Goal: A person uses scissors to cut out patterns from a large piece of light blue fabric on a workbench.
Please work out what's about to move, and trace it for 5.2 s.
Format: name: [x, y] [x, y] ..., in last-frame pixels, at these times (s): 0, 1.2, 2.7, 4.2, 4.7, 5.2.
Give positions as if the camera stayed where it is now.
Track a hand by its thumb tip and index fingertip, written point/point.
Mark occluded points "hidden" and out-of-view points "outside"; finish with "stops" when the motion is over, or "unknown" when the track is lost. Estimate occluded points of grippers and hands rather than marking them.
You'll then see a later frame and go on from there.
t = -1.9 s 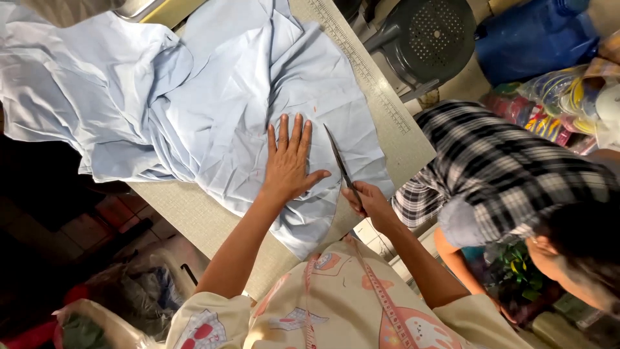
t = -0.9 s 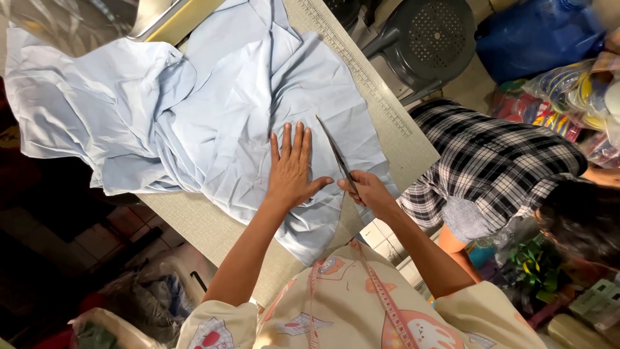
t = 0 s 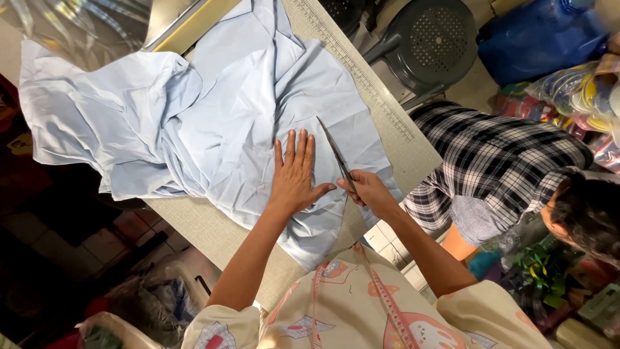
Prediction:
black metal scissors: [339, 160] [366, 170] [374, 134] [351, 212] [380, 194] [369, 234]
light blue fabric: [217, 121] [219, 136] [219, 128] [223, 123] [224, 128] [221, 132]
left hand: [336, 187]/[312, 136] [316, 257]/[316, 217] [304, 86]/[294, 50] [300, 119]/[297, 93] [322, 178]/[299, 125] [341, 212]/[327, 166]
right hand: [336, 180]/[346, 188] [364, 195]/[369, 198] [387, 160]/[396, 165] [375, 226]/[371, 225] [379, 217]/[379, 222] [375, 263]/[378, 272]

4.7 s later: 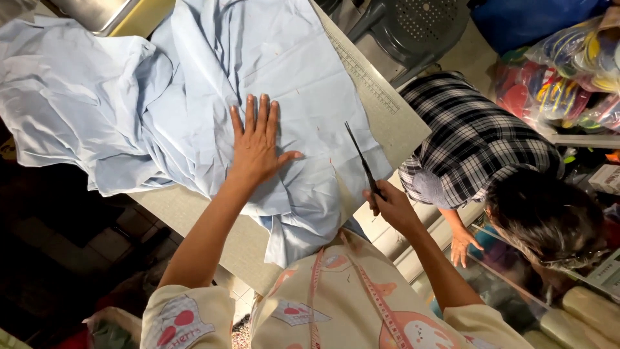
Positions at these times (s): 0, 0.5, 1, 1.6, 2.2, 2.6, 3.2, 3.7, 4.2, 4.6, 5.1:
black metal scissors: [366, 169] [358, 211] [354, 203] [350, 197] [348, 197] [348, 198] [348, 196] [347, 195] [345, 191] stops
left hand: [303, 156]/[275, 103] [327, 190]/[308, 143] [330, 185]/[319, 144] [268, 179]/[260, 161] [215, 204]/[227, 204] [216, 198]/[206, 192] [309, 151]/[320, 139] [313, 153]/[320, 141] [317, 164]/[321, 140] stops
right hand: [366, 192]/[368, 197] [366, 239]/[370, 248] [362, 228]/[366, 236] [356, 219]/[359, 226] [351, 220]/[357, 227] [349, 220]/[356, 227] [350, 220]/[355, 226] [350, 219]/[354, 225] [347, 214]/[350, 222] stops

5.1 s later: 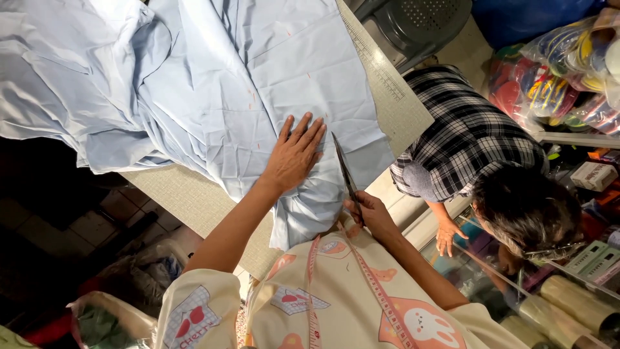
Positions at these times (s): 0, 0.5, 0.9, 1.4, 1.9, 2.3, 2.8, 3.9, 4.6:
black metal scissors: [347, 176] [345, 171] [344, 170] [345, 169] [343, 163] [343, 164] [343, 157] [340, 142] [339, 138]
right hand: [344, 202]/[350, 208] [341, 193]/[347, 202] [339, 192]/[347, 201] [339, 194]/[346, 202] [340, 185]/[346, 194] [340, 188]/[348, 195] [339, 179]/[347, 187] [340, 163]/[348, 172] [338, 162]/[347, 167]

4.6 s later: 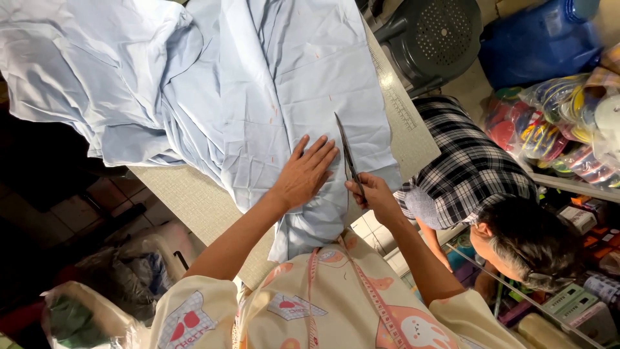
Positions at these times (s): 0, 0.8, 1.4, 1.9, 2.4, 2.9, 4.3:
black metal scissors: [349, 159] [346, 151] [346, 153] [344, 143] [343, 147] [340, 135] [334, 115]
left hand: [333, 167]/[339, 146] [333, 134]/[313, 95] stops
right hand: [345, 182]/[353, 189] [343, 172]/[352, 182] [341, 175]/[349, 184] [339, 164]/[348, 175] [336, 168]/[345, 177] [336, 157]/[344, 166] [327, 137]/[339, 149]

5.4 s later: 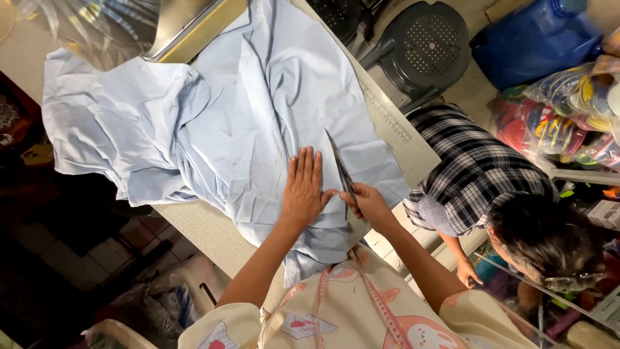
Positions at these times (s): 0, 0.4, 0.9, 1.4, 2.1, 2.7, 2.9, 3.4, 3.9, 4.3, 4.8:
black metal scissors: [341, 170] [356, 203] [358, 205] [354, 198] [353, 195] [350, 187] [351, 189] [347, 179] [351, 184] stops
left hand: [340, 191]/[319, 153] [336, 187]/[330, 181] [325, 177]/[321, 147] [333, 181]/[319, 146] [332, 181]/[319, 145] unknown
right hand: [338, 193]/[348, 200] [352, 227]/[360, 234] [355, 228]/[363, 235] [354, 220]/[361, 229] [353, 216]/[361, 224] [349, 209]/[357, 217] [347, 211]/[357, 217] [346, 200]/[356, 210] [348, 206]/[358, 212] [353, 209]/[360, 215] [354, 204]/[363, 213]

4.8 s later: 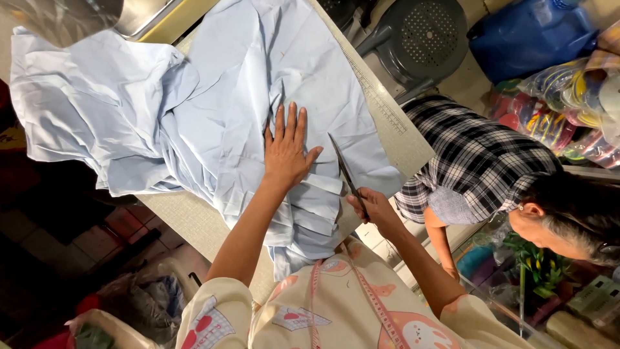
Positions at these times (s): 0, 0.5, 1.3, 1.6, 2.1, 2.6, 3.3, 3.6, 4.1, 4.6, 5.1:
black metal scissors: [346, 176] [343, 171] [341, 163] [342, 166] [338, 155] [339, 157] [337, 148] [335, 142] [332, 139] [329, 133] [341, 160]
right hand: [346, 196]/[355, 205] [341, 193]/[353, 202] [338, 185]/[348, 192] [339, 189]/[349, 194] [335, 176]/[345, 185] [334, 180]/[345, 187] [333, 171]/[344, 178] [334, 164]/[344, 173] [329, 163]/[341, 170] [325, 154]/[336, 162] [339, 184]/[347, 191]

